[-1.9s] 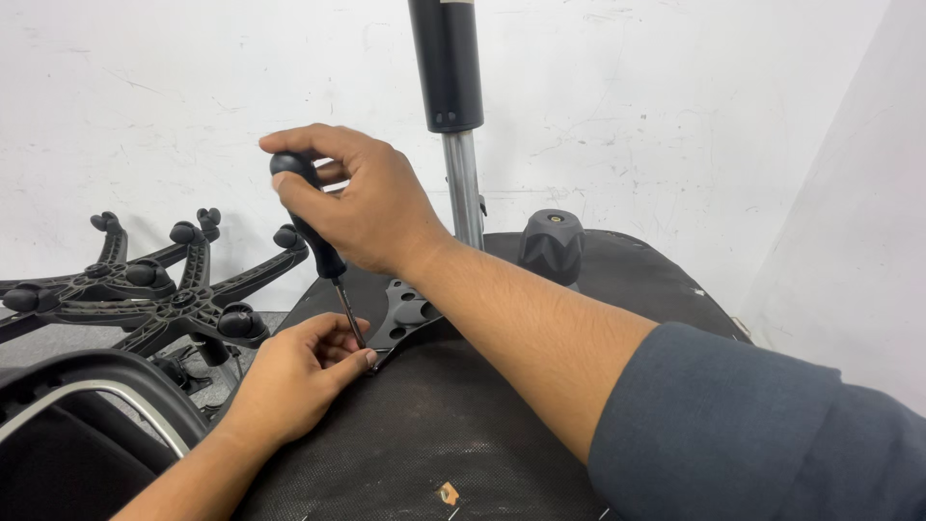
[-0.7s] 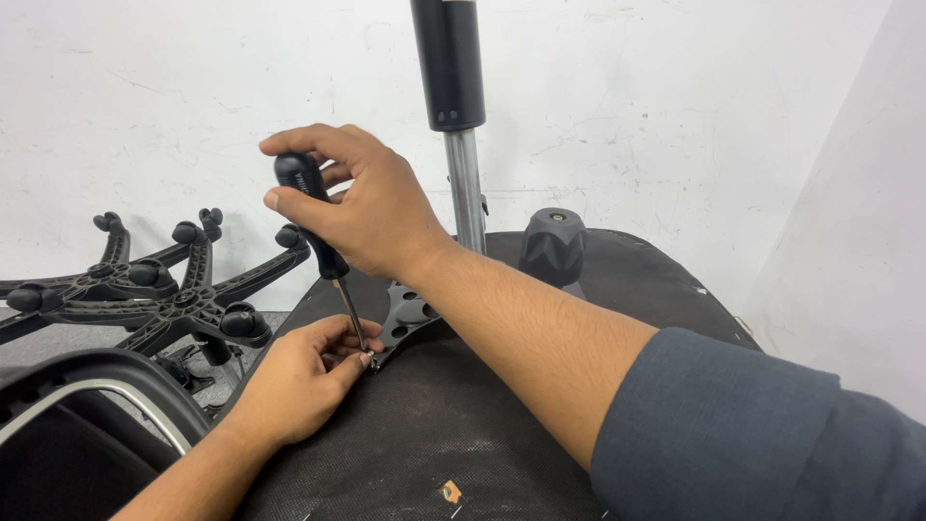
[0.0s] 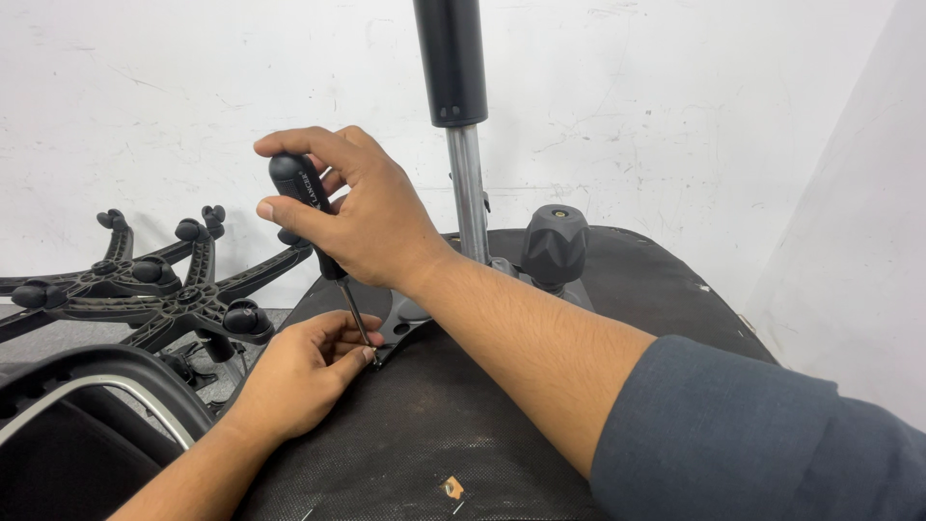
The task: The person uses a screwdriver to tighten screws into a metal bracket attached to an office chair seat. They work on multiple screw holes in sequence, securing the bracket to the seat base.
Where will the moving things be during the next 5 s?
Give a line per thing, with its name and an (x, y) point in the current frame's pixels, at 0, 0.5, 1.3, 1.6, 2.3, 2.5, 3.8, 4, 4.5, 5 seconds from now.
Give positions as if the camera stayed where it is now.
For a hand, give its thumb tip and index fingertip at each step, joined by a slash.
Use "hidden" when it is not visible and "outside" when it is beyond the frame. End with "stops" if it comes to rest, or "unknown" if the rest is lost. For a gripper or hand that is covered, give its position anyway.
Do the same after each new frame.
right hand: (263, 214)/(264, 158) (254, 215)/(245, 155) (254, 226)/(248, 156) (268, 211)/(250, 152) (273, 199)/(256, 154) (261, 200)/(255, 158) (275, 196)/(282, 155) (284, 183)/(274, 154) (264, 201)/(269, 149) (269, 193)/(260, 156)

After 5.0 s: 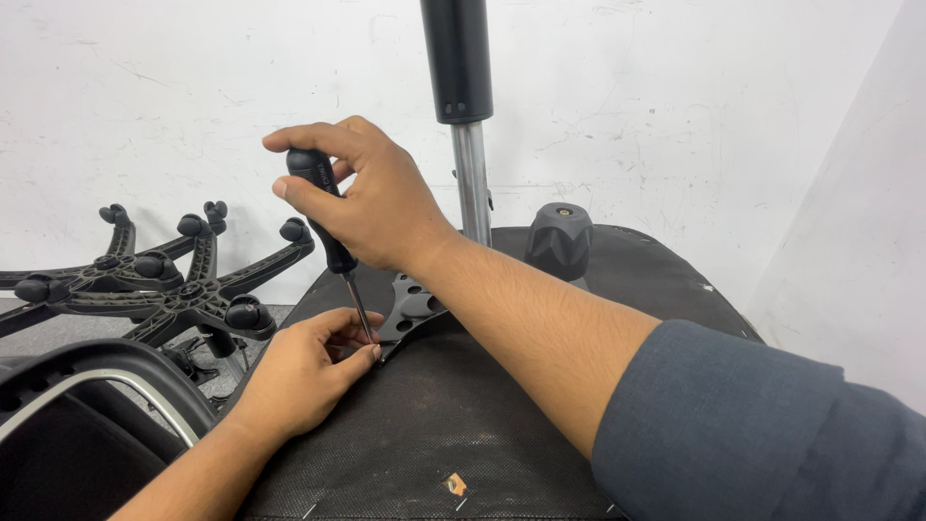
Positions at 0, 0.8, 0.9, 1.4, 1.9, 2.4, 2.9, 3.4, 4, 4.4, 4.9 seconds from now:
left hand: (380, 349)/(376, 326) (380, 351)/(371, 334) (384, 349)/(374, 334) (370, 350)/(376, 323) (381, 351)/(378, 324) (381, 347)/(373, 325) (373, 350)/(377, 320) (379, 348)/(374, 326) (346, 350)/(363, 322) (356, 348)/(370, 327) (363, 350)/(372, 327)
right hand: (275, 186)/(266, 149) (285, 193)/(292, 154) (289, 172)/(276, 146) (275, 202)/(269, 153) (279, 206)/(283, 157) (271, 191)/(263, 148) (279, 192)/(267, 151) (289, 182)/(268, 142) (286, 202)/(288, 161) (279, 183)/(275, 156) (302, 176)/(278, 152)

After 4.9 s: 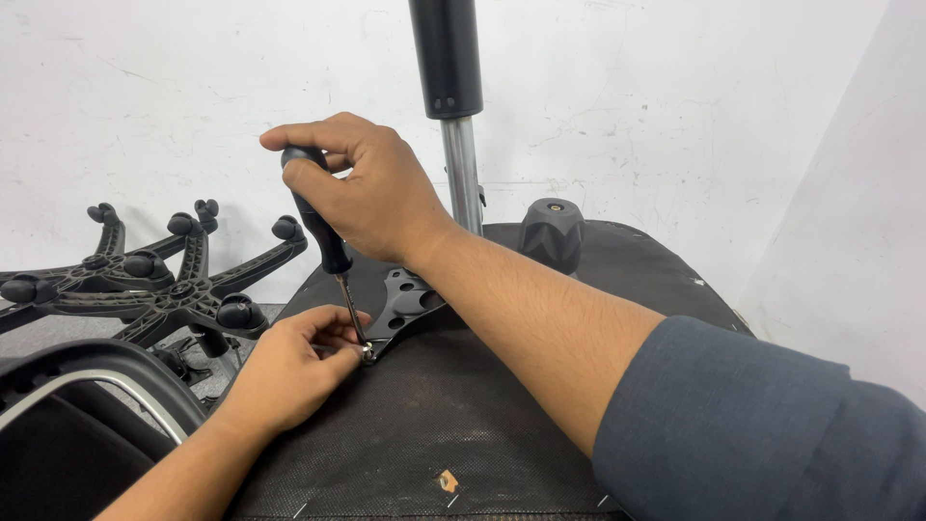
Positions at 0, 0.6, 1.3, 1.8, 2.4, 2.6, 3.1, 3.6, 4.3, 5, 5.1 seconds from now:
left hand: (358, 349)/(366, 325) (372, 348)/(367, 329) (375, 341)/(367, 324) (359, 345)/(364, 321) (371, 343)/(365, 317) (363, 346)/(366, 315) (372, 342)/(364, 322) (377, 343)/(368, 322) (348, 343)/(362, 322) (368, 340)/(368, 328) (369, 341)/(368, 329)
right hand: (293, 173)/(269, 149) (279, 182)/(264, 148) (294, 172)/(263, 147) (284, 177)/(278, 147) (290, 174)/(266, 136) (279, 188)/(262, 150) (290, 174)/(271, 142) (279, 198)/(282, 170) (306, 183)/(277, 148) (317, 169)/(285, 156) (309, 166)/(281, 152)

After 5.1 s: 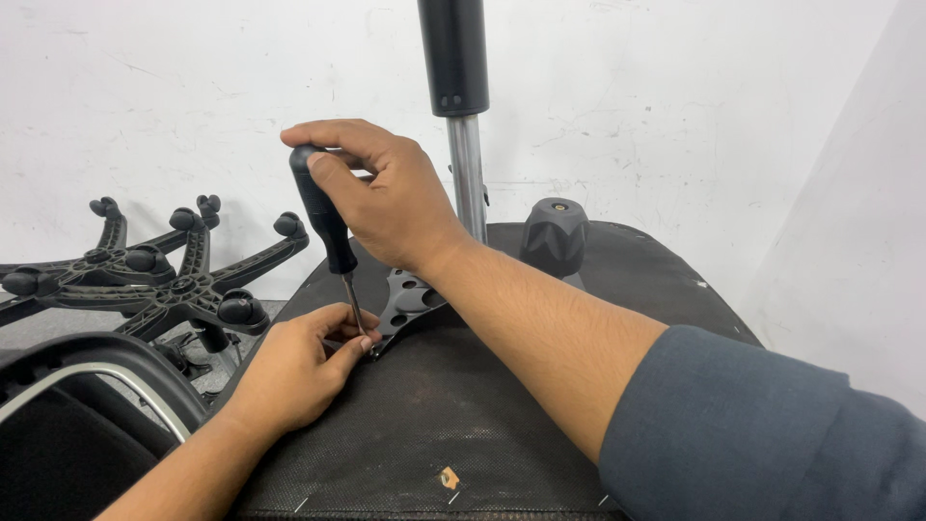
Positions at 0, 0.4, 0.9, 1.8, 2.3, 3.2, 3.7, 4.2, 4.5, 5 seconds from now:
right hand: (316, 161)/(288, 147) (280, 185)/(290, 156) (278, 182)/(283, 146) (282, 194)/(291, 165) (276, 188)/(264, 151) (277, 198)/(290, 169) (275, 194)/(268, 158) (280, 192)/(269, 165) (283, 176)/(274, 155) (279, 194)/(283, 167)

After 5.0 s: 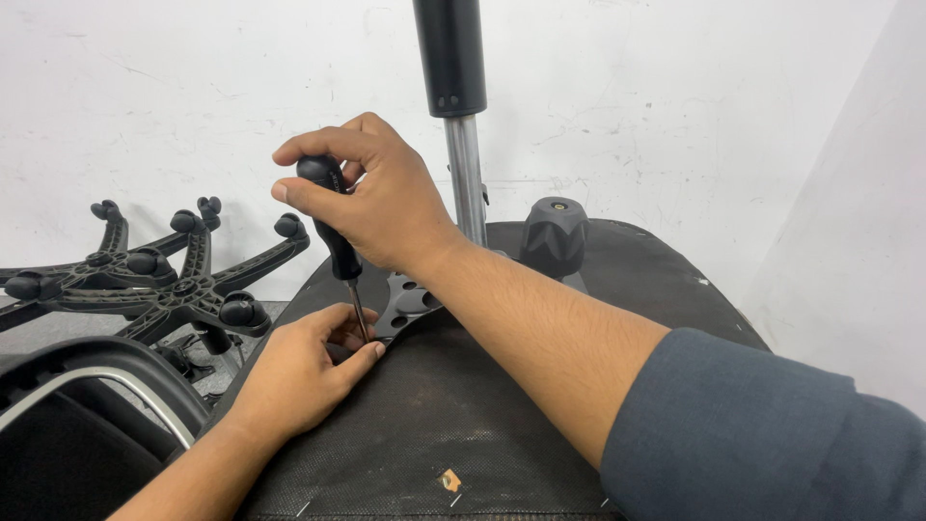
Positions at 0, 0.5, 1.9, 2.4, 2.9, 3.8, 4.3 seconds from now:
right hand: (276, 197)/(280, 169) (295, 185)/(272, 156) (287, 202)/(285, 170) (276, 192)/(269, 164) (289, 182)/(272, 150) (285, 185)/(284, 157) (286, 190)/(267, 153)

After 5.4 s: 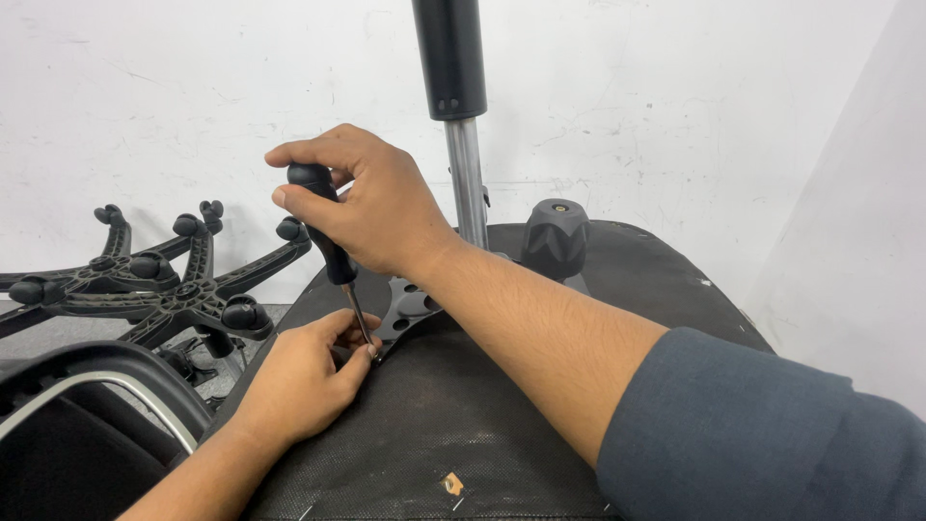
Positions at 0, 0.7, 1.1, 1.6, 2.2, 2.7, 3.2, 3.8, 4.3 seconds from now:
right hand: (270, 193)/(266, 165) (294, 192)/(276, 174) (293, 183)/(288, 171) (274, 200)/(278, 179) (280, 200)/(263, 180) (277, 203)/(283, 173) (292, 194)/(270, 170) (288, 188)/(269, 171) (307, 181)/(282, 166)

